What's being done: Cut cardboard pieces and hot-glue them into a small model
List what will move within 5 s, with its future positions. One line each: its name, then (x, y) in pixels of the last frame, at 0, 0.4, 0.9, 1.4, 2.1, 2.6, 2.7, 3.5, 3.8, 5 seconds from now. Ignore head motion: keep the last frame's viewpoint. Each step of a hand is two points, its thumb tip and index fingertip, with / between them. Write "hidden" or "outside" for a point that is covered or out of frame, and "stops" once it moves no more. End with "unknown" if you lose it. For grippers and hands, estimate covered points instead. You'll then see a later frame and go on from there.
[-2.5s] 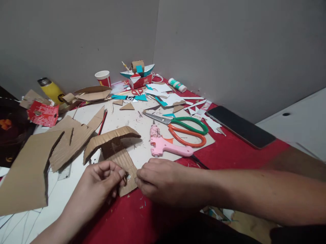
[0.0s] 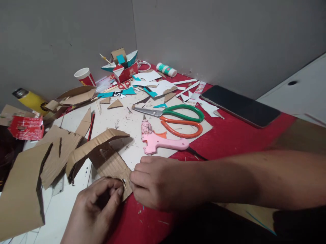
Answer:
pink hot glue gun: (159, 141) (159, 141) (159, 141) (159, 141) (159, 141) (159, 141) (159, 141) (159, 141) (159, 141) (211, 142)
left hand: (122, 189)/(123, 195) (123, 191)/(122, 199) (115, 193)/(117, 195) (122, 196)/(123, 200) (121, 192)/(122, 195) (114, 194)/(121, 181) (114, 195)/(121, 181) (111, 186)/(114, 178) (110, 186)/(112, 179) (113, 196)/(110, 203)
right hand: (139, 190)/(143, 191) (139, 193)/(143, 192) (141, 195)/(144, 194) (141, 196)/(145, 195) (138, 194)/(131, 190) (138, 195)/(132, 190) (138, 195)/(135, 191) (142, 192)/(134, 191) (141, 197)/(130, 192) (209, 176)/(176, 154)

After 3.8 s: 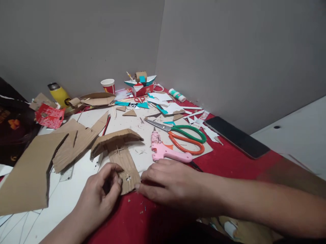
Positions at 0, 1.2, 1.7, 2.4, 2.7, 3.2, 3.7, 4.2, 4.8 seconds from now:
brown cardboard boat model with canopy strip: (119, 152) (119, 157) (119, 158) (120, 159) (121, 158) (120, 159) (120, 159) (120, 159) (118, 157)
pink hot glue gun: (166, 151) (217, 154) (157, 180) (155, 183) (154, 182) (166, 178) (163, 179) (164, 158) (165, 141)
left hand: (120, 179)/(122, 173) (121, 189)/(117, 195) (124, 191)/(120, 201) (125, 190)/(121, 200) (125, 191)/(121, 200) (125, 190)/(121, 199) (124, 191)/(120, 200) (124, 191)/(121, 201) (124, 193)/(121, 200)
right hand: (150, 191)/(140, 187) (215, 176)/(186, 160) (151, 196)/(156, 198) (149, 199)/(160, 199) (149, 196)/(161, 197) (159, 191)/(173, 195) (158, 192)/(173, 195) unknown

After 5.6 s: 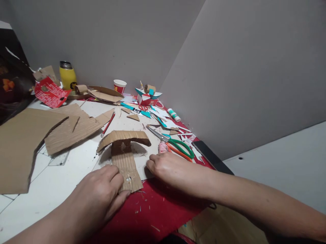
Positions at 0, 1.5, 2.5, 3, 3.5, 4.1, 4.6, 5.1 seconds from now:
brown cardboard boat model with canopy strip: (123, 152) (124, 153) (124, 154) (121, 148) (124, 143) (119, 139) (120, 152) (117, 155)
left hand: (125, 189)/(119, 195) (124, 189)/(122, 193) (124, 189)/(120, 194) (121, 181)/(114, 189) (107, 130)/(101, 115) (109, 128)/(111, 127) (108, 145)/(112, 138) (110, 155)/(111, 153)
right hand: (154, 168)/(156, 174) (133, 179)/(137, 184) (147, 171)/(151, 177) (139, 181)/(135, 180) (138, 164)/(136, 160) (131, 134)/(137, 130) (126, 132)/(126, 131) (134, 138)/(122, 137)

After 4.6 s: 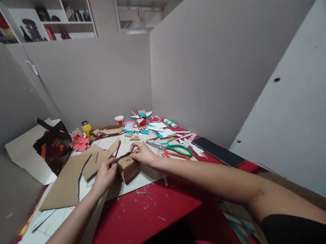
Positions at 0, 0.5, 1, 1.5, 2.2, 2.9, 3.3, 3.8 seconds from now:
left hand: (118, 164)/(121, 159) (119, 170)/(121, 169) (121, 167)/(121, 170) (123, 169)/(124, 167) (124, 164)/(130, 177) (117, 160)/(119, 157) unknown
right hand: (127, 153)/(128, 152) (133, 156)/(125, 157) (131, 153)/(125, 154) (134, 158)/(133, 163) (134, 153)/(130, 152) (125, 145)/(123, 146) (119, 156)/(117, 156) (118, 159)/(119, 159)

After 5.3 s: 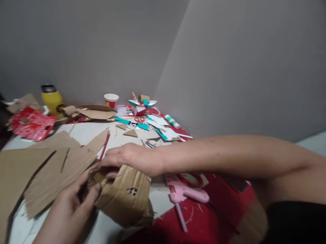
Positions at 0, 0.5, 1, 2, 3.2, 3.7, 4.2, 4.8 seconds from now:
brown cardboard boat model with canopy strip: (123, 196) (127, 200) (126, 202) (130, 207) (125, 212) (123, 210) (121, 208) (129, 208)
left hand: (106, 184)/(106, 169) (101, 188)/(111, 167) (102, 188)/(112, 168) (102, 195)/(116, 181) (115, 200)/(112, 185) unknown
right hand: (109, 178)/(100, 174) (98, 182)/(99, 178) (102, 184)/(104, 184) unknown

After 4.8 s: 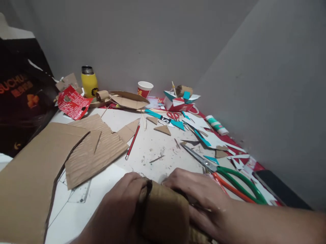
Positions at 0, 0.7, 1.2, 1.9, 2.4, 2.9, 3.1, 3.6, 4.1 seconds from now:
brown cardboard boat model with canopy strip: (164, 214) (163, 216) (164, 221) (164, 221) (167, 221) (166, 223) (167, 223) (168, 223) (170, 234)
left hand: (150, 214)/(152, 202) (142, 222)/(148, 199) (135, 220)/(145, 203) (140, 202)/(143, 188) (140, 199)/(146, 193) (137, 209)/(150, 206) (132, 216)/(146, 196) (133, 213)/(147, 204) (137, 215)/(142, 220)
right hand: (178, 198)/(168, 200) (173, 202)/(168, 205) (165, 205)/(165, 205) (177, 210)/(177, 211) (189, 225)/(164, 182) (185, 209)/(171, 204) (184, 204)/(172, 202) (180, 202)/(174, 204) (177, 210)/(174, 214)

